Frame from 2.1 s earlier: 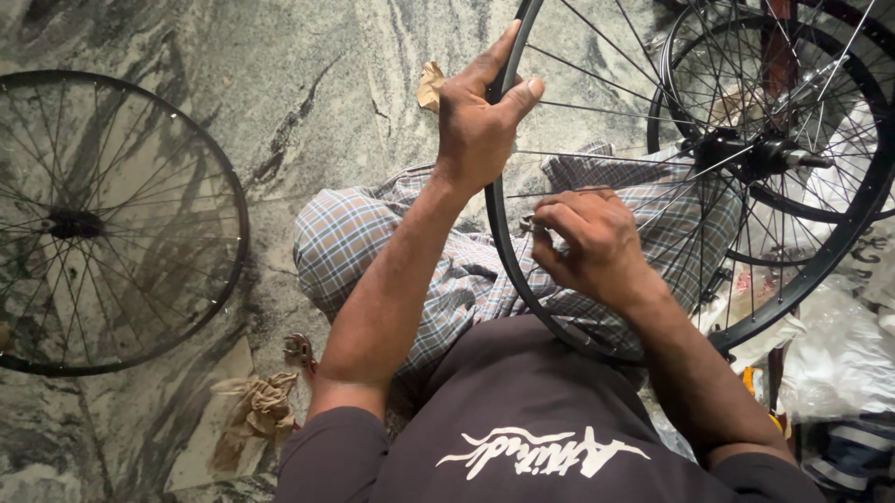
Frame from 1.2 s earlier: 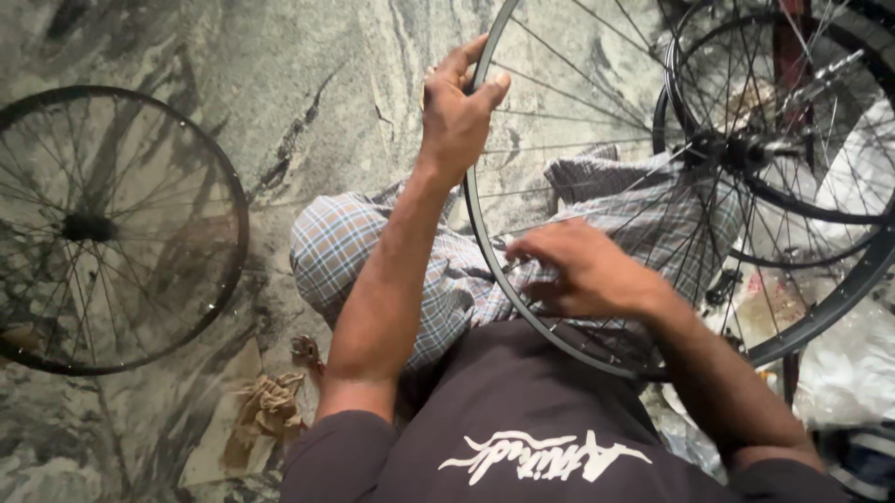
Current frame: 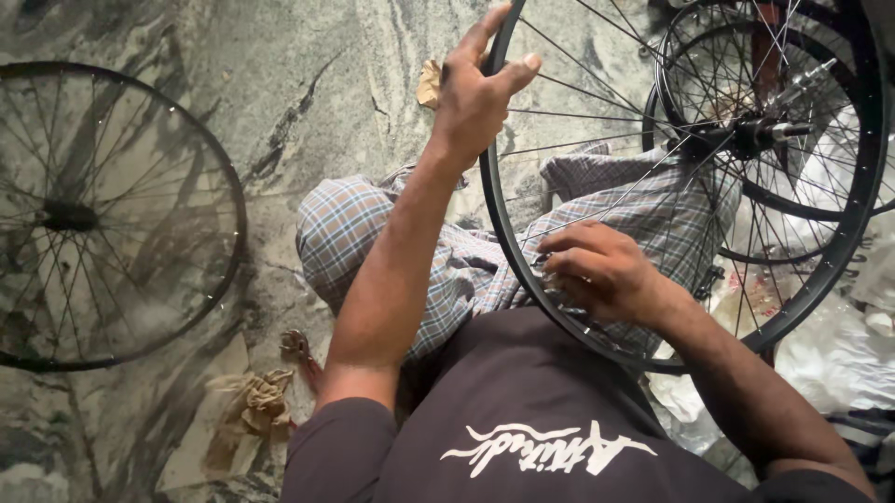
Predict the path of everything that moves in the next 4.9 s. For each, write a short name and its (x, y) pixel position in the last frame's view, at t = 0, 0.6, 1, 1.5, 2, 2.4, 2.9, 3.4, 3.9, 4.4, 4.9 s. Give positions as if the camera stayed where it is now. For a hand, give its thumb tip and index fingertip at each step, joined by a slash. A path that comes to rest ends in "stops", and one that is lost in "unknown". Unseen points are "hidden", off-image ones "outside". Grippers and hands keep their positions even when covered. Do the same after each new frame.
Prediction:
small metal spoke wrench: (543, 265) (523, 236) (520, 244) (536, 245) (519, 246) (518, 245) (553, 234) (535, 245) (531, 247) (523, 254) (515, 255)
left hand: (533, 63)/(509, 0) (521, 81)/(505, 13) (525, 60)/(507, 2) (529, 65)/(513, 8) (523, 67)/(506, 12) (523, 66)/(502, 5) (530, 65)/(511, 7) (529, 65)/(510, 9) (523, 66)/(502, 8) (523, 76)/(505, 15) (526, 77)/(510, 11)
right hand: (555, 280)/(555, 265) (547, 257)/(537, 235) (537, 254)/(526, 226) (532, 263)/(531, 239) (537, 247)/(527, 224) (528, 248)/(525, 226) (543, 254)/(560, 238) (531, 258)/(547, 242) (539, 258)/(538, 238) (535, 263)/(522, 239) (534, 258)/(523, 237)

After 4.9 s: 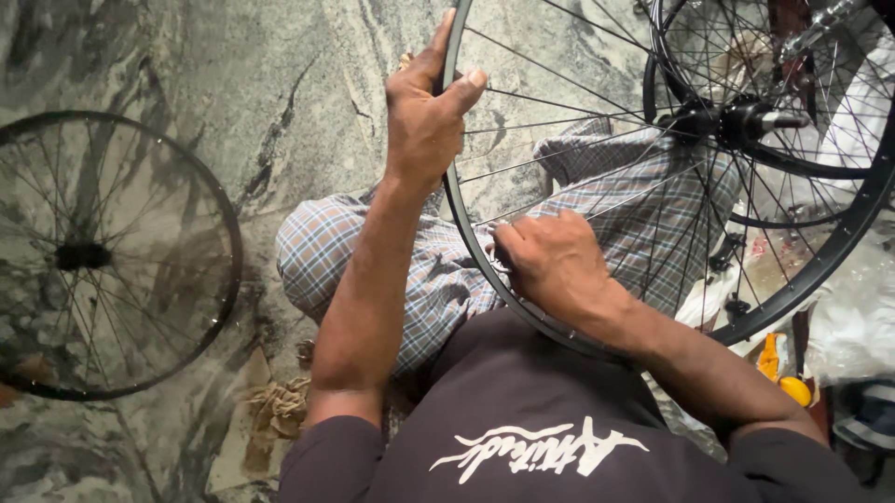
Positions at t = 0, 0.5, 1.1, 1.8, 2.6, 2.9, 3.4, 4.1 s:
black spoked bicycle wheel: (702, 122) (694, 119) (695, 120) (686, 120) (684, 118) (683, 119) (687, 122) (693, 124)
small metal spoke wrench: (496, 257) (496, 253) (495, 257) (514, 243) (511, 252) (507, 261) (502, 255) (499, 257)
right hand: (516, 258)/(502, 237) (514, 258)/(500, 239) (516, 257)/(504, 240) (512, 260)/(523, 247) (510, 262)/(517, 247) (518, 264)/(511, 249) (504, 264)/(497, 239) (522, 270)/(506, 249)

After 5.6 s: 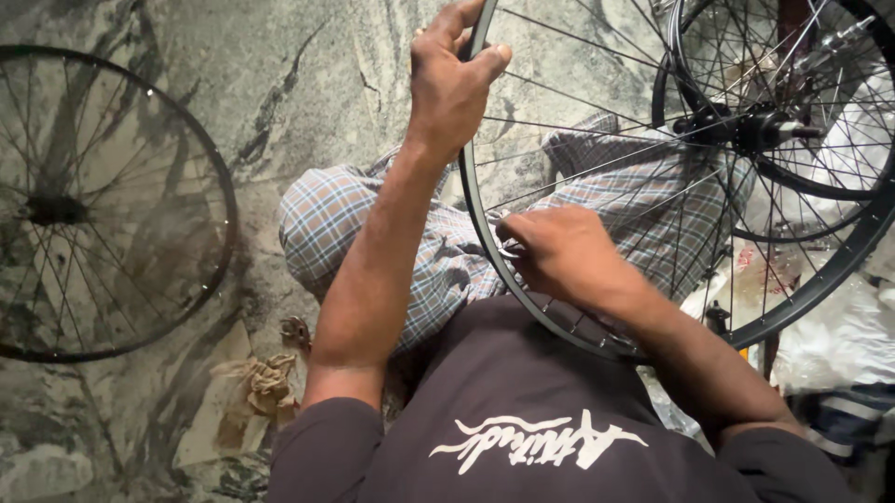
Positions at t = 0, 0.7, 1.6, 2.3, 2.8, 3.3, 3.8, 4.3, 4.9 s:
small metal spoke wrench: (508, 246) (506, 249) (535, 243) (517, 240) (515, 246) (509, 246) (515, 250) (510, 250) (518, 246)
right hand: (522, 258)/(510, 231) (537, 251)/(520, 229) (528, 264)/(520, 240) (518, 257)/(532, 244) (512, 254)/(523, 242) (523, 259)/(518, 241) (522, 265)/(505, 244) (528, 279)/(521, 256) (525, 263)/(531, 246)

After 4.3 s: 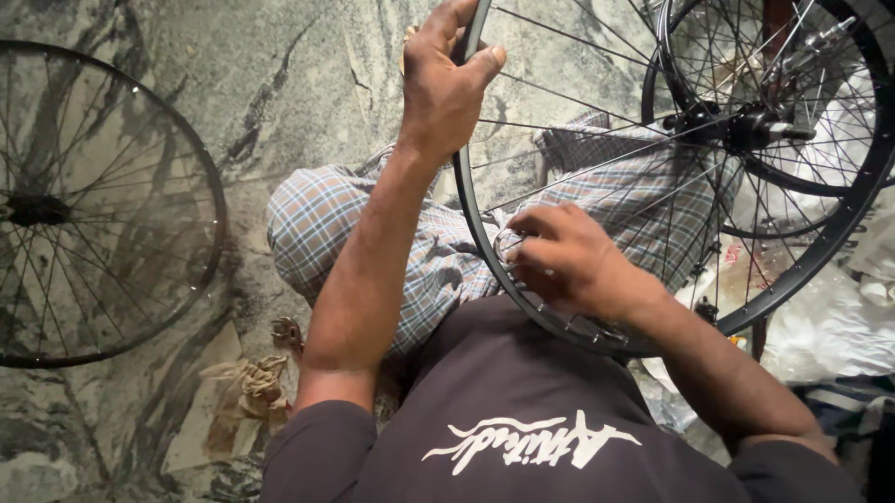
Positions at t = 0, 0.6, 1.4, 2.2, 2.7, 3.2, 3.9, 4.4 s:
small metal spoke wrench: (509, 249) (517, 245) (508, 244) (521, 264) (508, 246) (502, 239) (518, 234) (498, 244)
left hand: (500, 55)/(493, 2) (499, 54)/(490, 2) (498, 56)/outside (491, 40)/(465, 20) (501, 44)/outside (500, 46)/outside (499, 48)/(484, 8) (493, 36)/(476, 1)
right hand: (526, 278)/(520, 255) (524, 262)/(530, 245) (507, 256)/(519, 242) (531, 277)/(528, 260) (521, 254)/(509, 239) (513, 241)/(507, 225) (522, 260)/(510, 242) (513, 245)/(502, 226)

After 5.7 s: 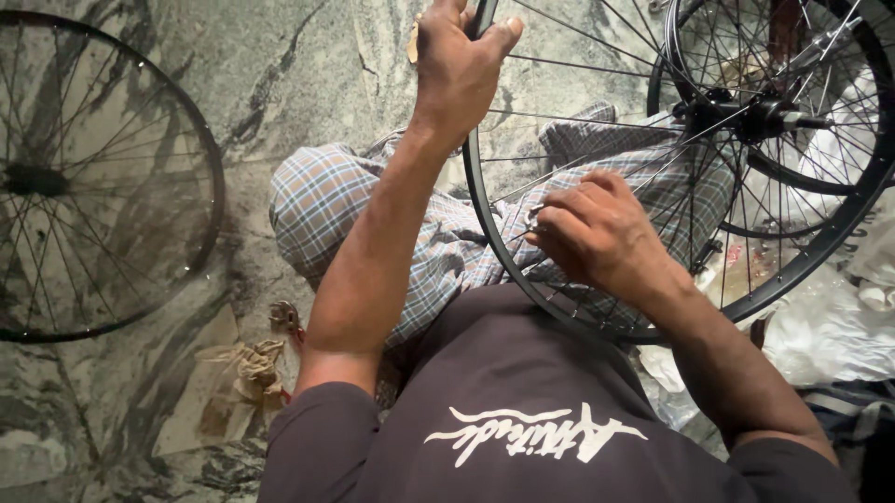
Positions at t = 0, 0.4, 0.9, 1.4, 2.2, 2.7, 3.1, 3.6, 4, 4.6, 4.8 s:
black spoked bicycle wheel: (722, 117) (715, 119) (712, 118) (717, 122) (732, 128) (727, 136) (752, 144) (738, 139) (725, 141) (707, 134) (710, 129)
small metal spoke wrench: (533, 218) (518, 230) (526, 226) (518, 245) (521, 219) (510, 250) (509, 247) (515, 255) (513, 258) stops
left hand: (516, 19)/(492, 37) (514, 20)/(493, 30) (509, 24)/outside (509, 29)/outside (505, 28)/outside (514, 33)/outside outside outside outside outside outside
right hand: (532, 235)/(544, 217) (512, 242)/(526, 225) (529, 239)/(531, 221) (522, 260)/(513, 237) (536, 243)/(533, 229) (519, 262)/(513, 239) (529, 270)/(516, 237) (524, 274)/(515, 258) (523, 280)/(519, 269) (527, 294)/(528, 281) (524, 292)/(525, 278)

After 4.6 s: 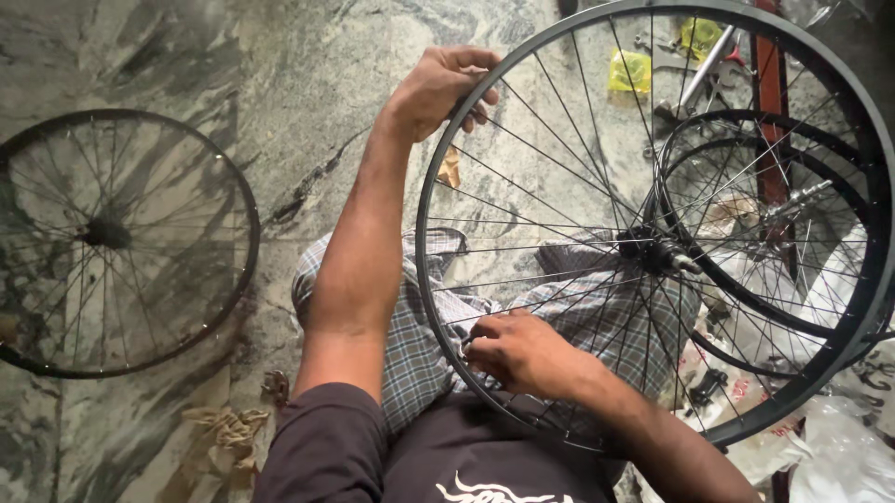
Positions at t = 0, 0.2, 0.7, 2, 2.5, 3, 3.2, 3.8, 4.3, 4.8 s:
black spoked bicycle wheel: (646, 247) (648, 244) (654, 241) (652, 247) (647, 241) (642, 244) (633, 239) (627, 232) (634, 239) (637, 232)
left hand: (487, 63)/(501, 60) (487, 60)/(499, 55) (485, 51)/(504, 47) (515, 58)/(510, 39) (553, 33)/(548, 27) (567, 25)/(548, 31) (562, 36)/(542, 25) (503, 10)/(504, 28) (508, 5)/(505, 32) (507, 42)/(510, 30)
right hand: (476, 371)/(479, 359) (475, 369)/(477, 355) (485, 366)/(474, 349) (484, 371)/(482, 357) (485, 370)/(480, 357) (485, 370)/(482, 360) (488, 374)/(484, 365) (493, 383)/(486, 371) stops

